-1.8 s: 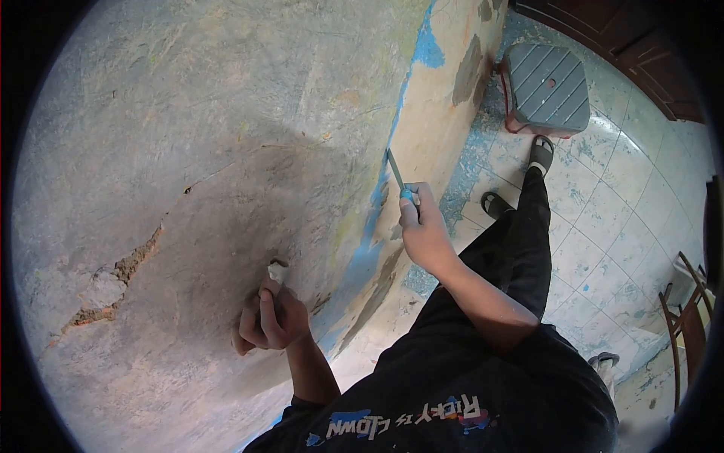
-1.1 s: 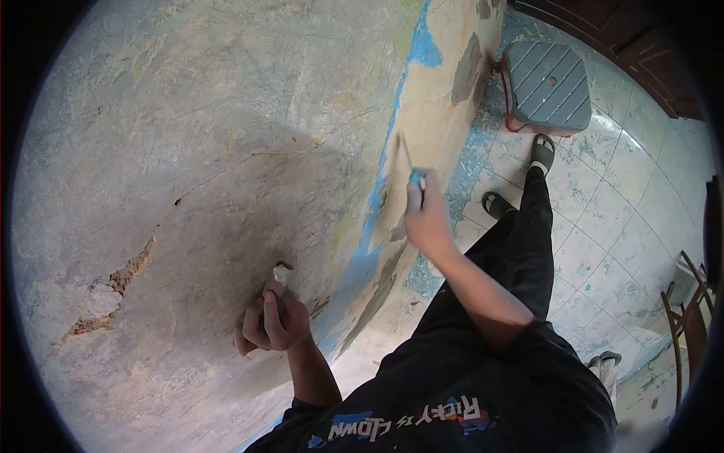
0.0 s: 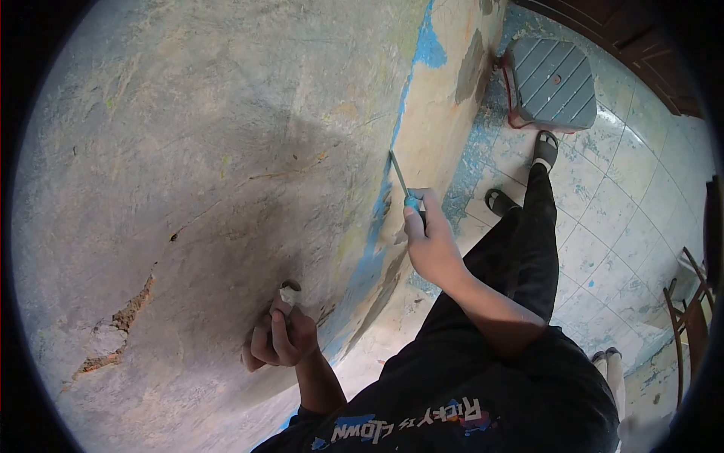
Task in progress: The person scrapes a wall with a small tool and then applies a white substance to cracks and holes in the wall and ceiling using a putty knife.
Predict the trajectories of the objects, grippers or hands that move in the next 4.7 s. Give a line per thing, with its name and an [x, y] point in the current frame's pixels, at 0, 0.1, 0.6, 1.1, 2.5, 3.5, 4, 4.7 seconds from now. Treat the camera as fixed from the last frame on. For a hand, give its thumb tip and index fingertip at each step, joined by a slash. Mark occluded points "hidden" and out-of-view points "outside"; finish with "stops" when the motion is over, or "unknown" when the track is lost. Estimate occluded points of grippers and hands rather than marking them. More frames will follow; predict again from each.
narrow scraper with blue handle: [408, 197] [407, 203] [408, 197] [406, 196] [416, 183] [421, 169] [418, 174] [417, 176]
right hand: [408, 213]/[408, 204] [407, 213]/[410, 203] [409, 211]/[407, 202] [408, 206]/[410, 198] [415, 199]/[416, 188] [417, 184]/[420, 174] stops

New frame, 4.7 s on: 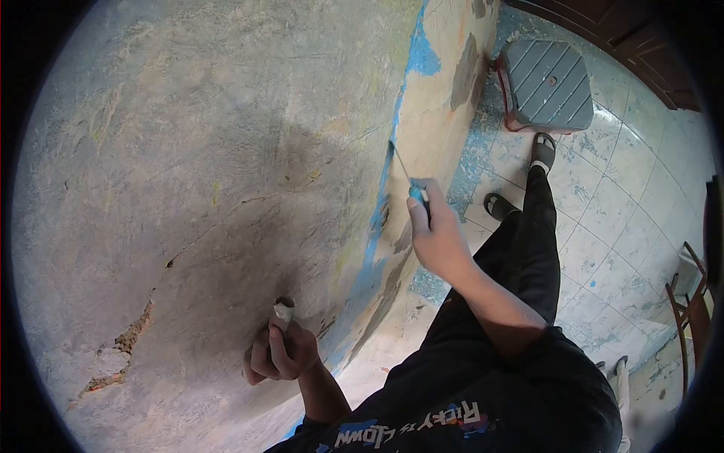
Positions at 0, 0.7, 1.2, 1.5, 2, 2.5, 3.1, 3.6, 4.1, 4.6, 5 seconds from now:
narrow scraper with blue handle: [413, 188] [416, 176] [419, 167] [419, 167] [423, 164] [413, 183] [410, 173] [420, 160] [424, 152] [424, 151] [418, 154]
putty knife with white filler: [279, 323] [279, 324] [279, 325] [278, 325] [280, 326] [281, 322] [281, 318] [281, 308] [262, 289] [269, 280] [273, 280]
left hand: [273, 317]/[275, 328] [273, 315]/[274, 328] [274, 315]/[275, 329] [274, 318]/[274, 330] [273, 318]/[274, 330] [276, 317]/[273, 329] [280, 320]/[277, 328] [276, 305]/[269, 316] [263, 292]/[256, 298] [266, 282]/[264, 289] [270, 286]/[266, 292]
right hand: [416, 197]/[418, 188] [416, 192]/[419, 179] [419, 182]/[422, 169] [418, 183]/[421, 170] [420, 177]/[423, 166] [414, 190]/[414, 185] [406, 181]/[408, 184] [419, 164]/[417, 168] [421, 160]/[420, 166] [421, 156]/[422, 162] [415, 158]/[416, 164]

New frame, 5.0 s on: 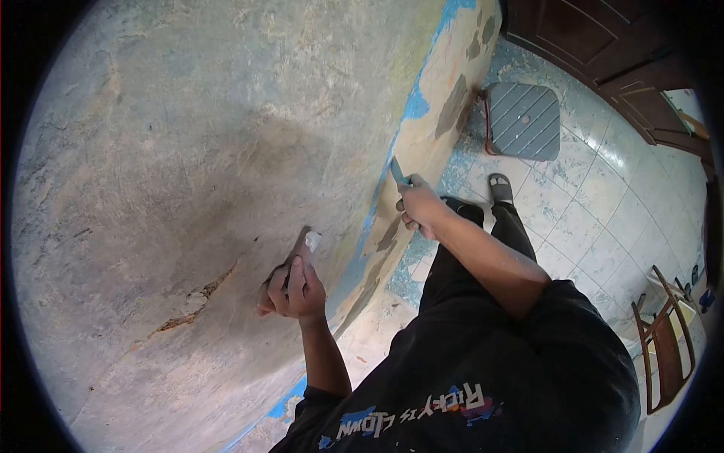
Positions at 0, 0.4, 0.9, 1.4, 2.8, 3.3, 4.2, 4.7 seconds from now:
narrow scraper with blue handle: [402, 182] [401, 187] [399, 193] [403, 190] [408, 172] [405, 171] [407, 172] [410, 168]
right hand: [399, 186]/[399, 189] [399, 191]/[399, 196] [397, 193]/[397, 198] [400, 192]/[399, 194] [405, 177]/[405, 181] [400, 179]/[401, 183] [402, 170]/[404, 175] [405, 171]/[406, 177]

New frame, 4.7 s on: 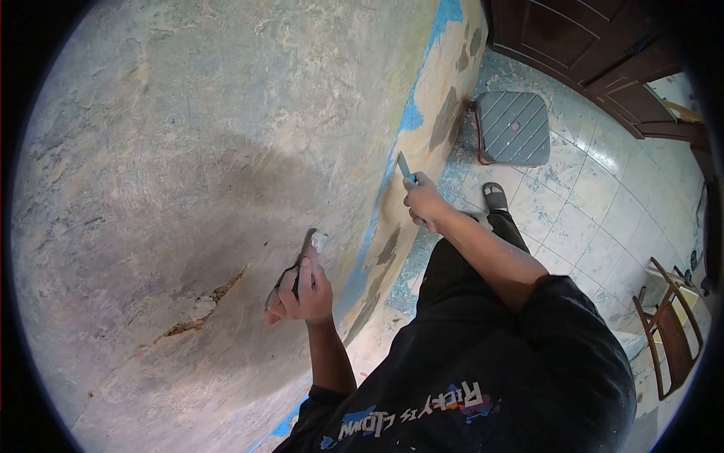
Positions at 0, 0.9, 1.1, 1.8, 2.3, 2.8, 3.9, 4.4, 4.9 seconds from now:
putty knife with white filler: [310, 256] [310, 255] [309, 255] [307, 257] [308, 259] [309, 257] [312, 252] [314, 256] [328, 251]
left hand: [306, 260]/[310, 261] [306, 253]/[307, 258] [306, 258]/[311, 260] [308, 257]/[305, 261] [310, 256]/[305, 260] [311, 256]/[304, 260] [312, 255]/[309, 257] [315, 265]/[313, 261] [323, 261]/[324, 259]

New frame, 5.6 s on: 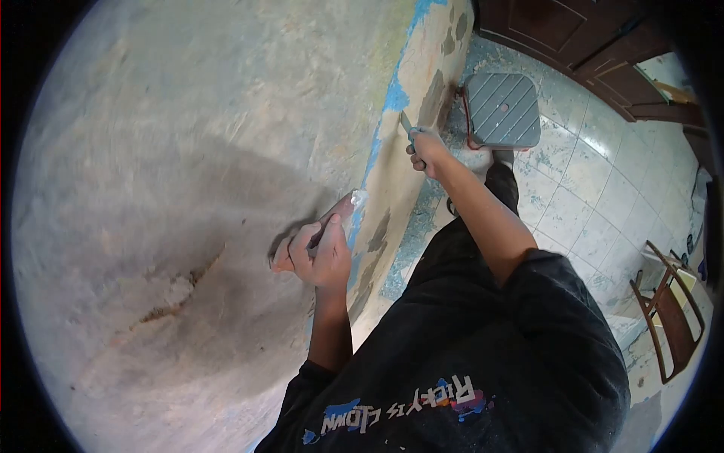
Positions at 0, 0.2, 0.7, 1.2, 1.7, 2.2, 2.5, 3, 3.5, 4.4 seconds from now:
narrow scraper with blue handle: [411, 133] [400, 143] [397, 140] [406, 140] [409, 141] [403, 152] [418, 140] [403, 151] [401, 159] [399, 156]
putty knife with white filler: [338, 214] [332, 182] [333, 181] [307, 202] stops
left hand: [326, 223]/[336, 221] [316, 191]/[329, 187] [321, 194]/[327, 185] [300, 214]/[309, 209] [305, 200]/[307, 207] [306, 198]/[306, 197] stops
right hand: [408, 133]/[404, 136] [400, 146]/[396, 151] [395, 144]/[392, 149] [406, 135]/[401, 140] [409, 140]/[403, 145] [403, 155]/[397, 157] [416, 140]/[410, 145] [404, 156]/[401, 157] [402, 162]/[400, 160] [399, 162]/[397, 159]

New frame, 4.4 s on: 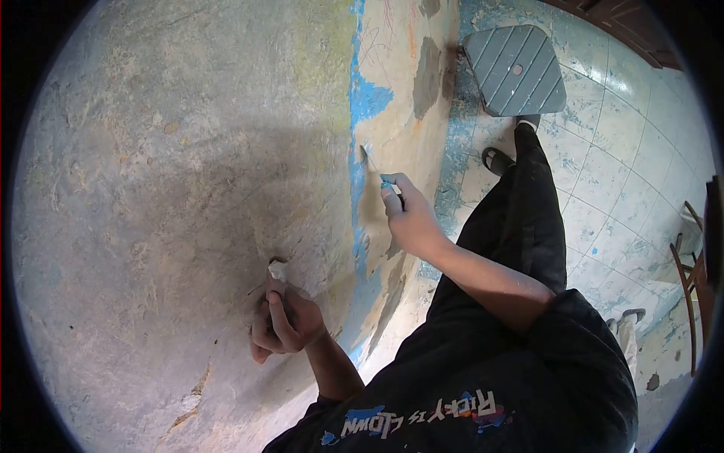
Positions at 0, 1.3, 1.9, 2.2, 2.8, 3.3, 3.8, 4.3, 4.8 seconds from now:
narrow scraper with blue handle: [385, 185] [387, 194] [390, 192] [390, 186] [391, 184] [389, 170] [392, 172] [392, 167] [388, 188]
right hand: [385, 195]/[385, 187] [393, 202]/[390, 180] [395, 200]/[390, 178] [396, 194]/[390, 172] [397, 197]/[392, 177] [395, 188]/[391, 166] [396, 184]/[393, 165] [397, 182]/[392, 162] [395, 198]/[390, 180]

